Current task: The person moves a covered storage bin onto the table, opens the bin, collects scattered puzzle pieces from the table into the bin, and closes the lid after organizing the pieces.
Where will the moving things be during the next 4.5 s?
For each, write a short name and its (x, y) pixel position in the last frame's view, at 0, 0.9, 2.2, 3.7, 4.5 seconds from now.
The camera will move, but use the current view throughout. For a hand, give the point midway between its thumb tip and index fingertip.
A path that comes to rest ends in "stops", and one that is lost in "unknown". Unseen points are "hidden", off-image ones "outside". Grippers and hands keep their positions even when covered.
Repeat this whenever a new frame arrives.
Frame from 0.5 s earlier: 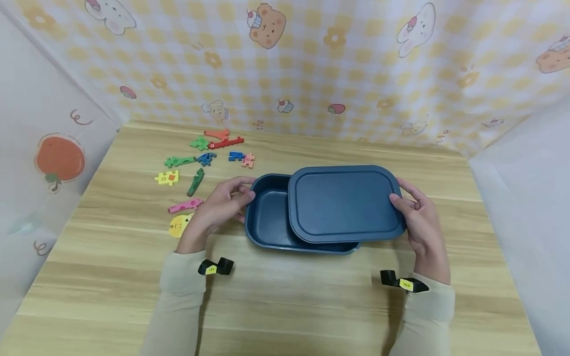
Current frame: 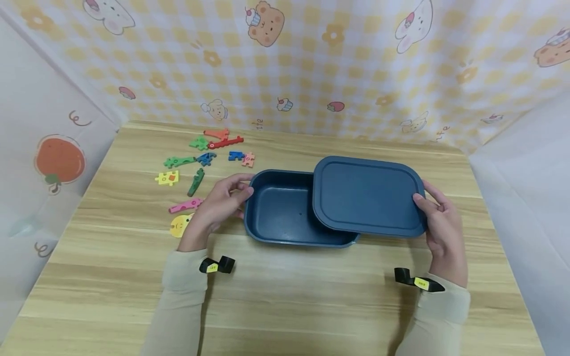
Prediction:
dark blue bin lid: (369, 196) (398, 205) (407, 219) stops
right hand: (417, 186) (443, 198) (452, 212) (443, 205) (361, 188)

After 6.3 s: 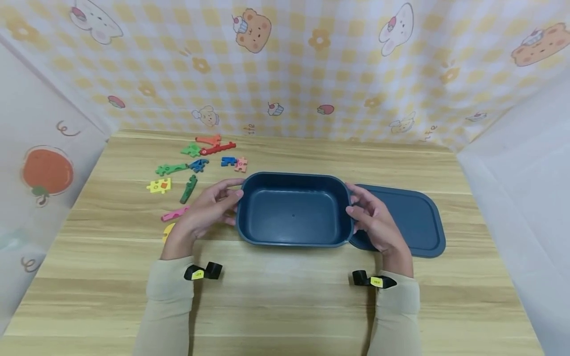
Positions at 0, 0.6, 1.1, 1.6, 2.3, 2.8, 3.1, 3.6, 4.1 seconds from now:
long dark green puzzle piece: (189, 188) (189, 188) (189, 188) (191, 186) (196, 186) (200, 184) (205, 184) (216, 182) (226, 183)
left hand: (239, 186) (212, 176) (196, 179) (190, 183) (192, 184) (196, 182) (201, 181) (213, 179) (227, 179)

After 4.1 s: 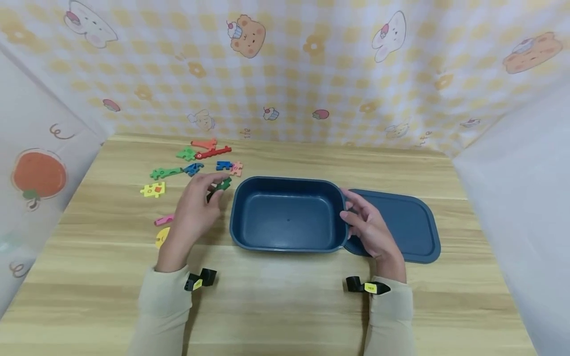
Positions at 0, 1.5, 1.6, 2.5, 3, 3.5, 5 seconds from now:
long dark green puzzle piece: (220, 187) (273, 204) (275, 205) (278, 208) (283, 212) stops
left hand: (221, 183) (276, 204) (276, 205) (279, 208) (281, 207) (280, 206) (181, 235)

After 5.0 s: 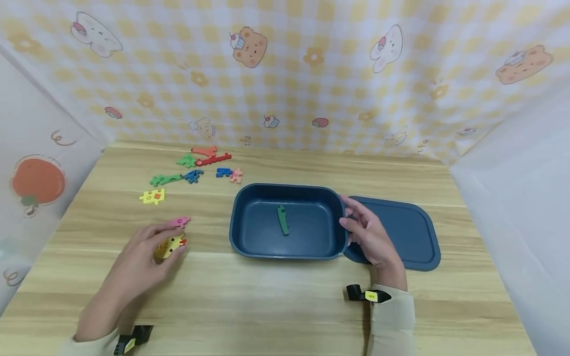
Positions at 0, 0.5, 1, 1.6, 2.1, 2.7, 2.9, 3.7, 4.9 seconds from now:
yellow giraffe head puzzle piece: (169, 247) (172, 248) (171, 248) (172, 250) (174, 252) (181, 245) (186, 241) (198, 227) (230, 216)
left hand: (180, 241) (183, 249) (181, 247) (183, 249) (184, 251) (189, 247) (192, 243) (205, 231) (239, 220)

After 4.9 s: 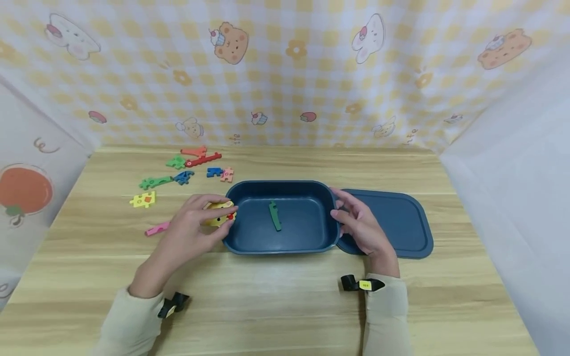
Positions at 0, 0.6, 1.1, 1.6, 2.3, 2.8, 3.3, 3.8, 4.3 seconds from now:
yellow giraffe head puzzle piece: (220, 215) (233, 213) (245, 212) (256, 214) (266, 223) stops
left hand: (229, 219) (244, 217) (255, 217) (264, 219) (267, 218) (241, 213) (201, 218) (183, 223) (171, 225)

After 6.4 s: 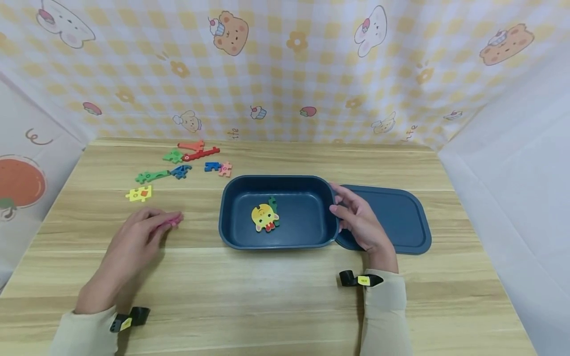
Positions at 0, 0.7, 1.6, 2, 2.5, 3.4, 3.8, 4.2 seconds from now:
long pink puzzle piece: (170, 222) (179, 215) (204, 192) (217, 186) (231, 183) (255, 197) (260, 200) (261, 202)
left hand: (167, 222) (175, 215) (203, 196) (216, 190) (230, 186) (255, 200) (260, 201) (261, 205)

